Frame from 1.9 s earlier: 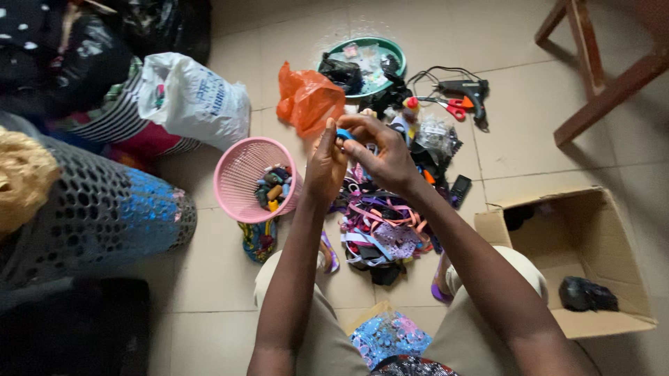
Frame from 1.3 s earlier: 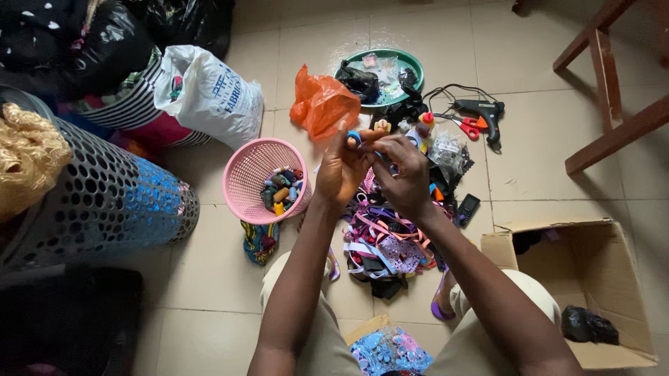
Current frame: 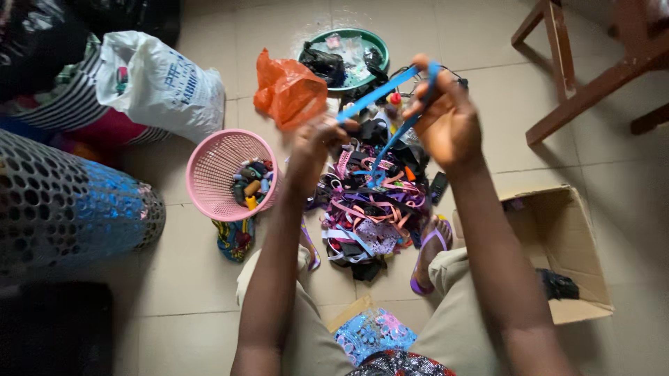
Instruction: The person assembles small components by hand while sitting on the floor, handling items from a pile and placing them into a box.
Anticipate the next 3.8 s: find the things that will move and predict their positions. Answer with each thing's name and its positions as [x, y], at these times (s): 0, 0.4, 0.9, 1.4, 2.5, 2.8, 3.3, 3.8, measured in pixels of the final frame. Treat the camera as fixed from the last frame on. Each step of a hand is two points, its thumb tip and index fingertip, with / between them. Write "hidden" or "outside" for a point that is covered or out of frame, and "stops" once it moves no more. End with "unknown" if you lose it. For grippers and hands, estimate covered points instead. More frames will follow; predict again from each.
blue ribbon: [382, 91] [353, 98] [359, 161] [356, 143] [352, 131] [346, 130] [340, 129] [339, 120]
left hand: [333, 124]/[342, 131] [166, 124]/[179, 107] [291, 111]/[316, 120] [349, 135]/[363, 130] [335, 121]/[354, 114] [331, 115]/[356, 115] [327, 113]/[348, 113] [322, 113]/[345, 105]
right hand: [450, 75]/[420, 64] [559, 58]/[545, 39] [423, 92]/[397, 96] [363, 135]/[352, 129] [357, 145]/[350, 118] [355, 136]/[354, 129] [353, 139]/[348, 127] [348, 148]/[341, 138]

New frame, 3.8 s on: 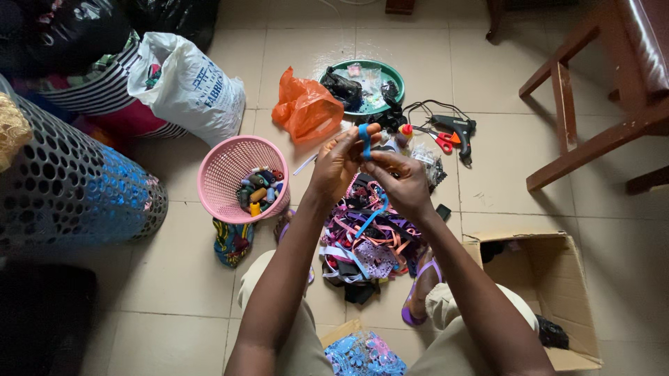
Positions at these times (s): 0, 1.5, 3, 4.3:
blue ribbon: [365, 140] [391, 116] [369, 159] [359, 147]
left hand: [351, 130]/[371, 127] [235, 115]/[245, 121] [364, 144]/[382, 149] [345, 130]/[367, 134]
right hand: [370, 167]/[364, 156] [550, 112]/[538, 98] [371, 170]/[368, 152] [370, 167]/[368, 158]

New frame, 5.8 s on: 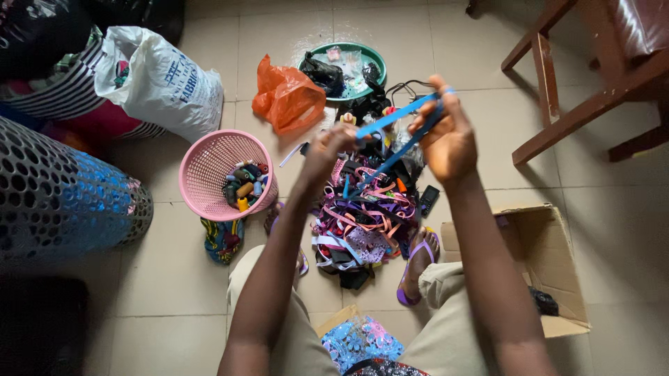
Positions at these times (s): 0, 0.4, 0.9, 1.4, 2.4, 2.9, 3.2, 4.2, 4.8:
blue ribbon: [395, 116] [345, 113] [342, 138] [343, 143] [354, 132] [349, 131] [343, 128] [370, 124] [400, 105]
left hand: [354, 135]/[364, 139] [189, 107]/[202, 113] [329, 119]/[346, 126] [335, 119]/[355, 126] [336, 115]/[359, 112] [329, 114]/[344, 133] [326, 113]/[348, 121] [362, 136]/[363, 129] [345, 128]/[353, 131]
right hand: [454, 95]/[433, 82] [503, 91]/[496, 81] [368, 134]/[361, 123] [351, 145]/[345, 134] [357, 146]/[351, 118] [363, 141]/[359, 132] [357, 146]/[353, 135] [389, 124]/[376, 119] [464, 90]/[443, 79]

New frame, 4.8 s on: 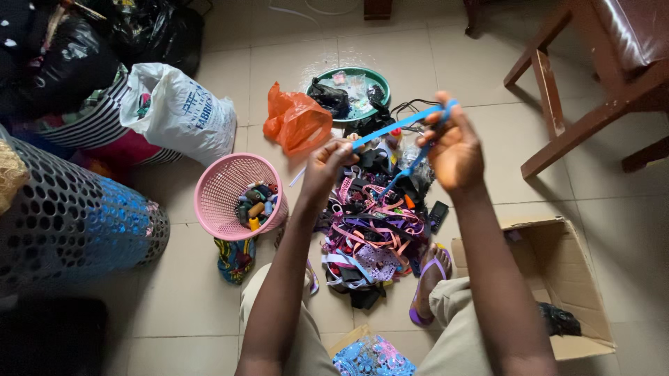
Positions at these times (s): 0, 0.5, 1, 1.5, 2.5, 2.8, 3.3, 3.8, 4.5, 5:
blue ribbon: [398, 124] [382, 150] [349, 160] [350, 159] [353, 159] [346, 154] [340, 150] [347, 145] [365, 142] [389, 121]
left hand: [348, 148]/[356, 150] [308, 139]/[324, 137] [336, 143]/[355, 143] [344, 146]/[361, 142] [340, 145]/[357, 144] [329, 138]/[352, 141] [326, 136]/[350, 140] [335, 142]/[347, 133] [360, 154]/[357, 148] [319, 135]/[337, 136]
right hand: [457, 108]/[438, 98] [458, 124]/[451, 119] [362, 160]/[353, 142] [358, 162]/[351, 151] [356, 169]/[347, 148] [356, 164]/[354, 155] [355, 166]/[351, 156] [359, 164]/[352, 155] [383, 147]/[372, 139] [467, 104]/[446, 92]

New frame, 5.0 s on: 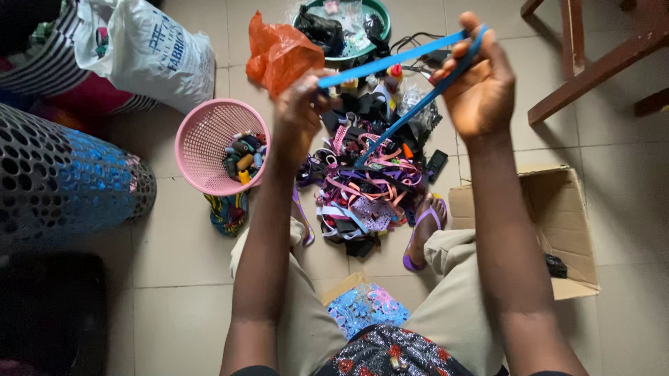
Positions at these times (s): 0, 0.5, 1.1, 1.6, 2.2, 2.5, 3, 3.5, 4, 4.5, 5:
blue ribbon: [393, 60] [353, 111] [365, 116] [366, 131] [365, 132] [359, 114] [349, 105] [342, 94] [347, 87] [363, 87] [390, 73]
left hand: [310, 80]/[331, 80] [298, 81]/[319, 77] [359, 98]/[375, 102] [361, 100]/[373, 116] [361, 102]/[372, 120] [355, 95]/[374, 100] [333, 84]/[359, 86] [321, 79]/[350, 81] [337, 87]/[350, 75] [353, 97]/[357, 91] [360, 108]/[364, 109]
right hand: [490, 36]/[464, 20] [403, 86]/[395, 84] [367, 121]/[363, 106] [367, 118]/[363, 105] [366, 123]/[363, 105] [367, 117]/[361, 100] [357, 126]/[351, 93] [351, 116]/[351, 106] [358, 113]/[349, 106] [387, 91]/[371, 85] [424, 67]/[402, 48]

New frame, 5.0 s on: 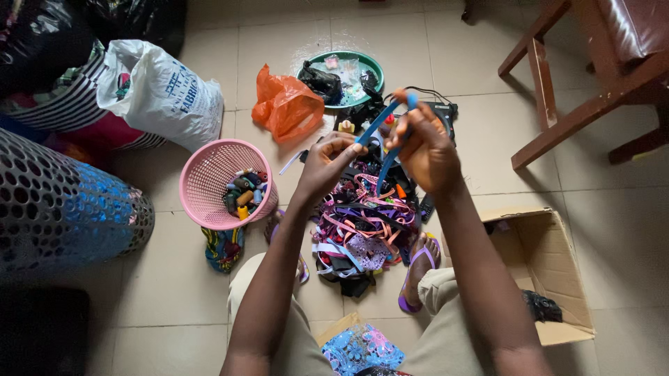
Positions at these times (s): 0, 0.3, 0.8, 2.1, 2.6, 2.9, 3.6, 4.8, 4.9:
blue ribbon: [383, 119] [386, 137] [354, 157] [338, 147] [342, 140] [345, 140] [338, 141] [354, 131] [360, 132]
left hand: [356, 148]/[360, 149] [335, 137]/[352, 134] [337, 137]/[350, 137] [319, 125]/[354, 128] [318, 126]/[356, 123] [322, 126]/[358, 124] [321, 124]/[351, 126] [350, 139]/[355, 133] [353, 141]/[354, 135]
right hand: [412, 115]/[393, 99] [483, 98]/[462, 95] [377, 165]/[383, 179] [345, 150]/[338, 139] [352, 148]/[345, 133] [351, 150]/[345, 132] [357, 148]/[354, 140] [377, 138]/[365, 135] [383, 133]/[369, 131]

